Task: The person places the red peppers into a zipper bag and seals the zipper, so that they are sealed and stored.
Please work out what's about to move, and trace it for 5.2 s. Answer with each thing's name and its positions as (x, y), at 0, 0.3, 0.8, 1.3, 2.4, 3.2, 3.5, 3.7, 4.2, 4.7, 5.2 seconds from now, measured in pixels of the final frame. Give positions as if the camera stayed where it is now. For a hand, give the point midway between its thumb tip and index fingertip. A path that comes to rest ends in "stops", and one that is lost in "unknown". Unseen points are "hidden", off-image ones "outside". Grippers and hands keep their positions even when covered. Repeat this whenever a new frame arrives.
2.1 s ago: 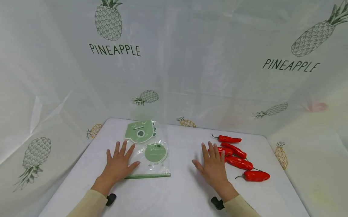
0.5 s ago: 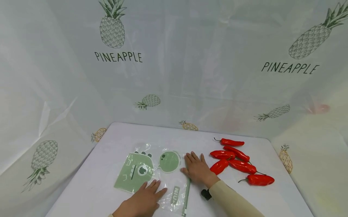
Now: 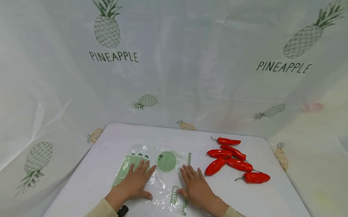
clear zipper bag with green dinosaur print: (152, 177) (152, 172) (148, 167) (147, 167) (146, 166) (146, 166) (145, 167) (145, 167) (146, 167) stops
left hand: (154, 185) (154, 183) (148, 176) (147, 175) (184, 168) (178, 163) stops
right hand: (179, 183) (179, 198) (175, 189) (178, 187) (209, 175) (224, 166) (224, 166) (223, 166) (219, 165) (216, 164) (216, 163)

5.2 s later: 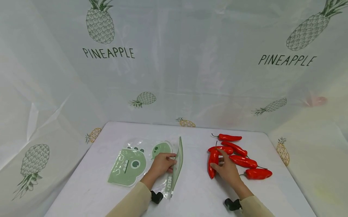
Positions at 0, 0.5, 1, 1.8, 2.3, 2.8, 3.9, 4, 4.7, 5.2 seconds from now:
clear zipper bag with green dinosaur print: (148, 165) (149, 164) (150, 164) (152, 163) (153, 162) (155, 163) (156, 165) (155, 166) (154, 163) (153, 162)
red pepper: (213, 164) (213, 163) (212, 162) (208, 162) (195, 160) (180, 163) (182, 160) (182, 161) (163, 172) (163, 172)
left hand: (177, 161) (178, 161) (177, 160) (176, 159) (178, 158) (180, 158) (180, 158) (175, 153) (170, 152) (172, 153)
right hand: (217, 160) (217, 159) (217, 159) (212, 158) (196, 155) (181, 157) (183, 155) (182, 156) (180, 155) (192, 150)

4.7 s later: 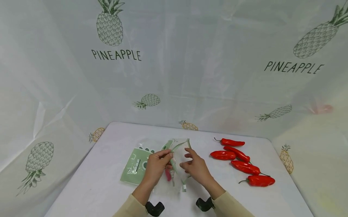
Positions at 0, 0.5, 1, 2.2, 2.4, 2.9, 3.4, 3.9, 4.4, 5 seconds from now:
red pepper: (261, 181) (261, 181) (261, 181) (261, 181) (261, 181) (261, 181) (251, 184) (243, 185) (235, 184) (227, 173)
left hand: (173, 154) (174, 156) (174, 157) (173, 160) stops
right hand: (183, 158) (195, 153) (212, 152) (279, 166) (278, 168) (277, 172) (271, 179) (250, 183) (232, 179) (227, 168)

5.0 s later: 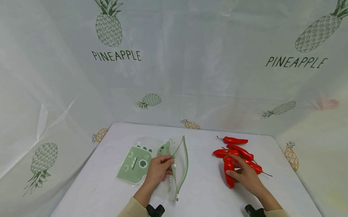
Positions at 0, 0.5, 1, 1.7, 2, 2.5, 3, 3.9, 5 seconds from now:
clear zipper bag with green dinosaur print: (153, 164) (154, 164) (156, 165) (157, 165) (158, 166) (161, 166) (162, 166) (162, 164) (166, 167)
red pepper: (229, 172) (219, 167) (213, 168) (207, 167) (201, 166) (194, 163) (192, 162) (190, 171) (189, 161)
left hand: (175, 160) (175, 159) (177, 160) (178, 160) (181, 159) (184, 161) (185, 160) (178, 149) (186, 158)
right hand: (230, 166) (220, 162) (214, 162) (208, 161) (202, 159) (195, 156) (193, 156) (186, 166) (189, 155)

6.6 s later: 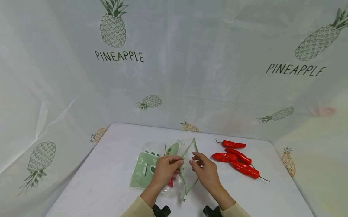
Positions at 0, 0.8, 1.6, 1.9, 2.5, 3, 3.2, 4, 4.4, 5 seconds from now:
red pepper: (245, 169) (245, 169) (245, 169) (244, 169) (242, 172) (238, 173) (236, 173) (227, 165) (222, 163) (214, 159)
right hand: (192, 159) (217, 158) (243, 160) (250, 164) (251, 168) (241, 170) (238, 170) (230, 164) (225, 161) (218, 158)

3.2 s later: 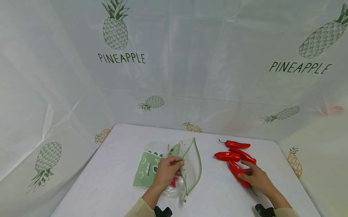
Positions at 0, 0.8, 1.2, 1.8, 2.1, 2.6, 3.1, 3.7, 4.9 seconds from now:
red pepper: (239, 174) (230, 166) (225, 163) (217, 159) (210, 157) (197, 157) (193, 162) (192, 162) (185, 174)
right hand: (242, 171) (233, 164) (228, 162) (221, 158) (214, 154) (201, 154) (195, 159) (193, 159) (195, 159)

